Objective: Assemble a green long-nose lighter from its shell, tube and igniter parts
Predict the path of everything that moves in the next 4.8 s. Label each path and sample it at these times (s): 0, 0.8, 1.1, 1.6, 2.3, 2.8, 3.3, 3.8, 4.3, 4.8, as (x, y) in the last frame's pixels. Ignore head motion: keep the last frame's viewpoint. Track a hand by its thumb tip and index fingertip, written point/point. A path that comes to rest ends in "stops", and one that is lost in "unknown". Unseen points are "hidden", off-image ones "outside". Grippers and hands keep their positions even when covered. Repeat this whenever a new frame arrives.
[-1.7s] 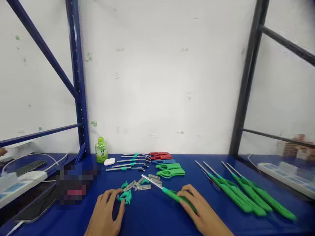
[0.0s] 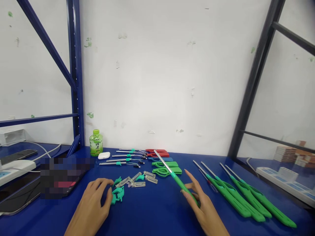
assembled green long-nose lighter: (179, 182) (203, 182) (205, 183) (208, 179) stops
green shell cover half: (168, 171) (168, 171) (168, 171) (168, 171) (167, 172) (167, 171) (170, 173) (177, 194) (178, 196) (179, 196)
left hand: (110, 186)/(113, 184) (111, 187)/(113, 185) (111, 187)/(112, 185) (111, 188)/(114, 185) (111, 188)/(113, 185) (111, 190)/(112, 186) (108, 184)/(110, 182) (120, 162)/(119, 156) (119, 164)/(120, 157) (111, 164)/(113, 162)
right hand: (185, 189)/(185, 171) (201, 188)/(194, 181) (201, 191)/(192, 185) (194, 183)/(191, 180) (171, 175)/(171, 169) (169, 174)/(169, 168) (170, 176)/(172, 173) (182, 198)/(178, 191) (177, 193)/(176, 190) (179, 179)/(176, 182)

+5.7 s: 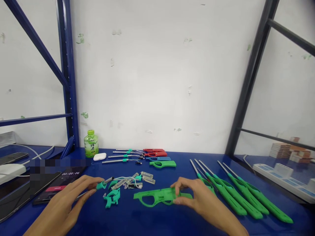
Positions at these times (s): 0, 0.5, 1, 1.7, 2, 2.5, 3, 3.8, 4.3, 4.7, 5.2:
green shell base half: (160, 196) (139, 221) (144, 215) stops
metal tube with teal collar and wires: (101, 186) (106, 192) (107, 202) (106, 210) (106, 213) (105, 216) (105, 216) stops
left hand: (93, 191)/(101, 181) (102, 194)/(108, 188) (101, 199)/(109, 198) (100, 210)/(103, 210) (101, 209)/(101, 213) (100, 208)/(94, 219) (99, 211)/(99, 221) (100, 209)/(105, 218) (100, 206)/(96, 220) (97, 207)/(98, 222) (91, 214)/(102, 220)
right hand: (173, 201)/(176, 198) (156, 232)/(157, 225) (158, 224)/(160, 224) (158, 224)/(161, 227) (158, 222)/(160, 226) (159, 219)/(159, 225) stops

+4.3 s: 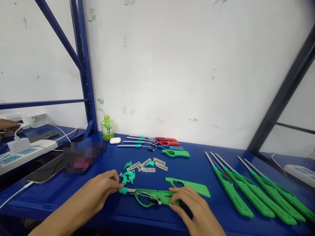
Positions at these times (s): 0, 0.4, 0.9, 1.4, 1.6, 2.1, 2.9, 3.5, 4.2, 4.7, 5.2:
teal plastic trigger: hidden hidden hidden (125, 178) (125, 178) (125, 178) (125, 178) (125, 180) (137, 185) (141, 196) (142, 194)
left hand: (116, 182)/(114, 194) (114, 183)/(115, 195) (109, 188)/(119, 194) (118, 188)/(126, 184) (120, 190)/(126, 187) (119, 187)/(124, 194) (118, 176)/(125, 177) (120, 174)/(119, 179) (131, 180)/(134, 180) (135, 189)/(138, 196) (136, 187)/(141, 192)
right hand: (170, 203)/(169, 206) (171, 204)/(170, 208) (171, 204)/(170, 206) (169, 203)/(166, 196) (157, 203)/(157, 197) (160, 197)/(152, 198) (159, 197)/(151, 197) (160, 196)/(152, 198) (160, 197)/(153, 199) stops

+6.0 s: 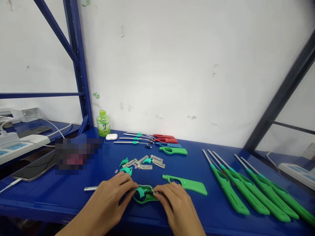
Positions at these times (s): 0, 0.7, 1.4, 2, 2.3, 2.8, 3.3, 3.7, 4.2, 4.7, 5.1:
metal tube with teal collar and wires: (113, 188) (114, 187) (117, 180) stops
right hand: (158, 192)/(152, 195) (156, 191)/(153, 194) (158, 193)/(150, 187) (155, 195)/(150, 196) stops

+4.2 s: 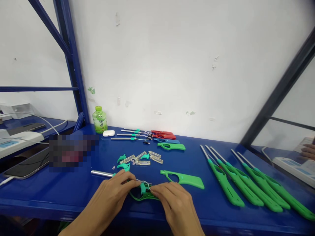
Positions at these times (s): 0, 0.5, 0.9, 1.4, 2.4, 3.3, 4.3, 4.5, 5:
metal tube with teal collar and wires: (115, 175) (115, 175) (115, 176) (116, 177) (115, 176) (119, 184) stops
left hand: (128, 180)/(141, 185) (128, 180)/(141, 185) (129, 182)/(142, 186) (136, 191)/(141, 194) (136, 191)/(142, 189) (122, 181)/(126, 184) (122, 180)/(126, 192) (125, 185)/(127, 191) (128, 181)/(128, 188)
right hand: (157, 188)/(149, 192) (158, 188)/(150, 192) (156, 190)/(148, 194) (153, 197)/(150, 201) (151, 200)/(150, 200) (151, 199)/(150, 198) (150, 195)/(150, 199) stops

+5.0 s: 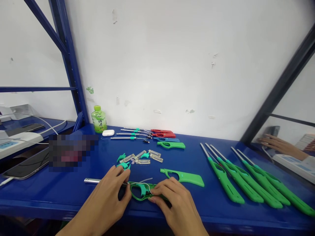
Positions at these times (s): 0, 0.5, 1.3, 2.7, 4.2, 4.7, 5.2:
clear plastic fuel reservoir: (143, 161) (143, 161) (143, 161) (143, 161) (141, 178) (142, 176) (136, 175)
tiny translucent valve fitting: hidden hidden hidden (112, 167) (130, 176) (131, 178) (126, 178)
left hand: (127, 180)/(127, 186) (128, 180)/(132, 182) (133, 182)/(138, 185) (114, 160)/(116, 163) (132, 173)/(136, 179) (133, 176)/(135, 181) (132, 173)/(124, 177)
right hand: (150, 193)/(151, 198) (150, 193)/(150, 199) (152, 196)/(150, 197) (159, 179)/(154, 170) (142, 179)/(137, 179) (143, 177)/(136, 177) (150, 173)/(134, 173)

